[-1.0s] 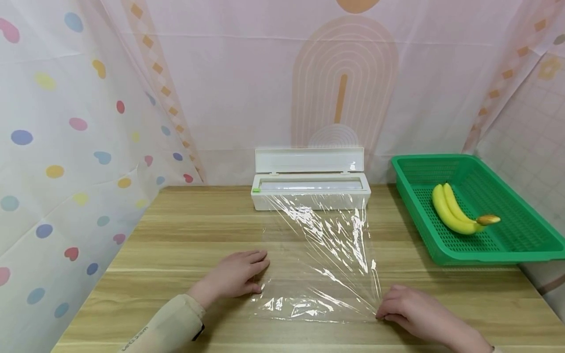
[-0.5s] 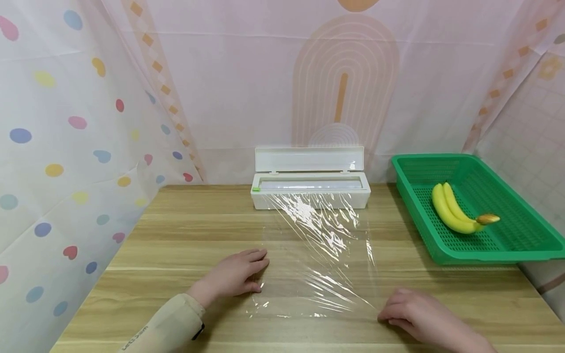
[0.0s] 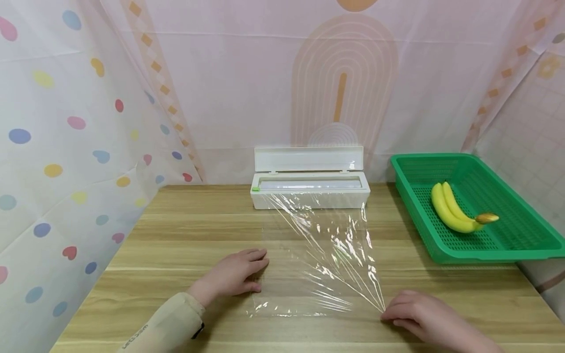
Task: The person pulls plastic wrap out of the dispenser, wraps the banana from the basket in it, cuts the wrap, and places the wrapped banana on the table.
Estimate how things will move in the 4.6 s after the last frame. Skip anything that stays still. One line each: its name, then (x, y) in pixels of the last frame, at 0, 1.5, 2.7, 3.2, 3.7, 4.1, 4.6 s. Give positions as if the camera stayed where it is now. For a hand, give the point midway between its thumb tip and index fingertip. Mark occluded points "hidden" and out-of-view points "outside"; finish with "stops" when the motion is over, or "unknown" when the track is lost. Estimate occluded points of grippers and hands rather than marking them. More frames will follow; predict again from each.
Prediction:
right hand: (373, 319) (380, 283) (404, 251) (424, 239) (451, 226) (463, 216) (469, 215)

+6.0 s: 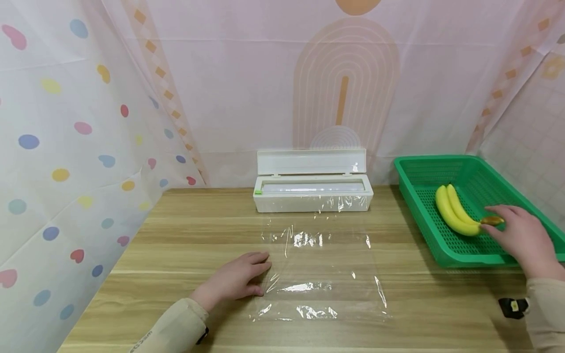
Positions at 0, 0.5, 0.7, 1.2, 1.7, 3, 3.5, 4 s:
yellow banana bunch: (458, 216) (458, 215) (458, 215) (458, 215) (463, 221) (472, 211) (472, 198) (463, 187)
right hand: (471, 220) (470, 221) (471, 221) (470, 223) (478, 221) (492, 214) (493, 203) (487, 194)

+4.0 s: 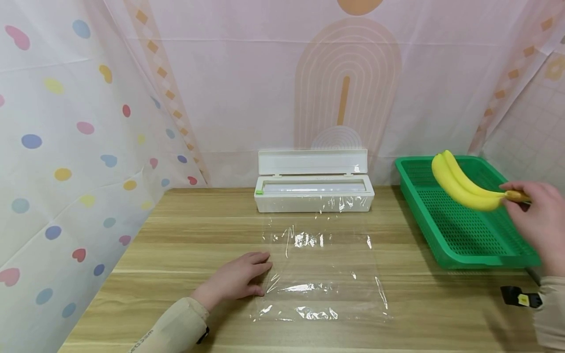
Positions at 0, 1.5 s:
yellow banana bunch: (465, 188) (401, 181)
right hand: (489, 195) (423, 189)

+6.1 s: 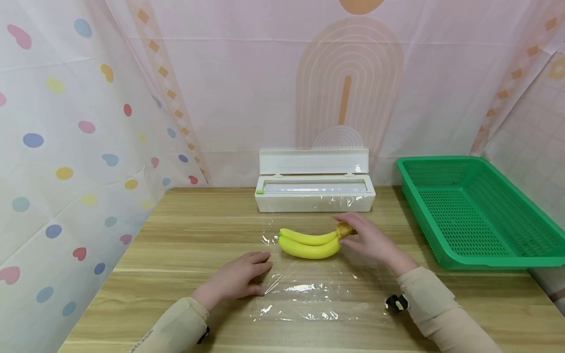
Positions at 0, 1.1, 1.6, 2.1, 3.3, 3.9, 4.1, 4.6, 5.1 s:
right hand: (323, 228) (346, 235) (353, 242) (359, 248) (373, 290) (372, 313) stops

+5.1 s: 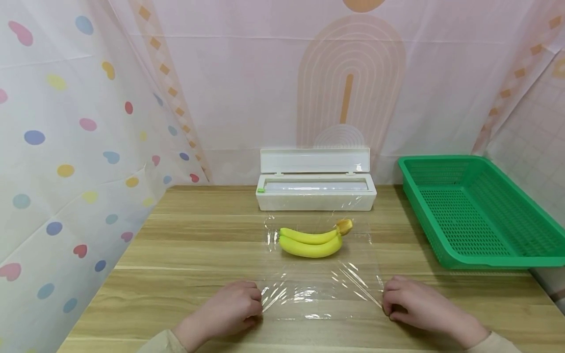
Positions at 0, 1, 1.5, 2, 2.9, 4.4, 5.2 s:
clear plastic wrap sheet: (320, 261) (321, 261) (321, 260) (320, 260) (319, 253) (319, 242) (319, 237)
left hand: (244, 316) (244, 315) (246, 315) (241, 307) (239, 291) (237, 255) (239, 240)
right hand: (375, 314) (374, 310) (375, 308) (375, 304) (373, 280) (373, 246) (375, 237)

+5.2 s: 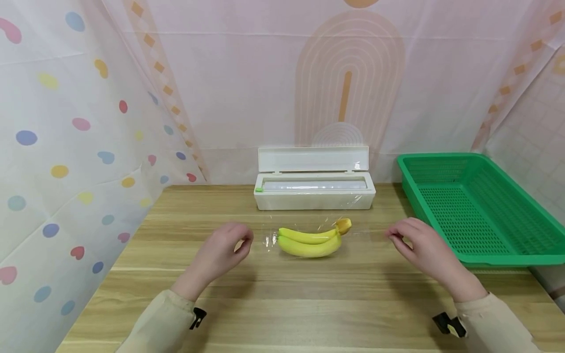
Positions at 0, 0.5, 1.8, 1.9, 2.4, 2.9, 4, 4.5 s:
left hand: (237, 241) (237, 232) (242, 218) (243, 218) (245, 217) (247, 220) (252, 229) (254, 229)
right hand: (374, 236) (371, 229) (364, 215) (364, 215) (362, 214) (360, 214) (354, 224) (352, 223)

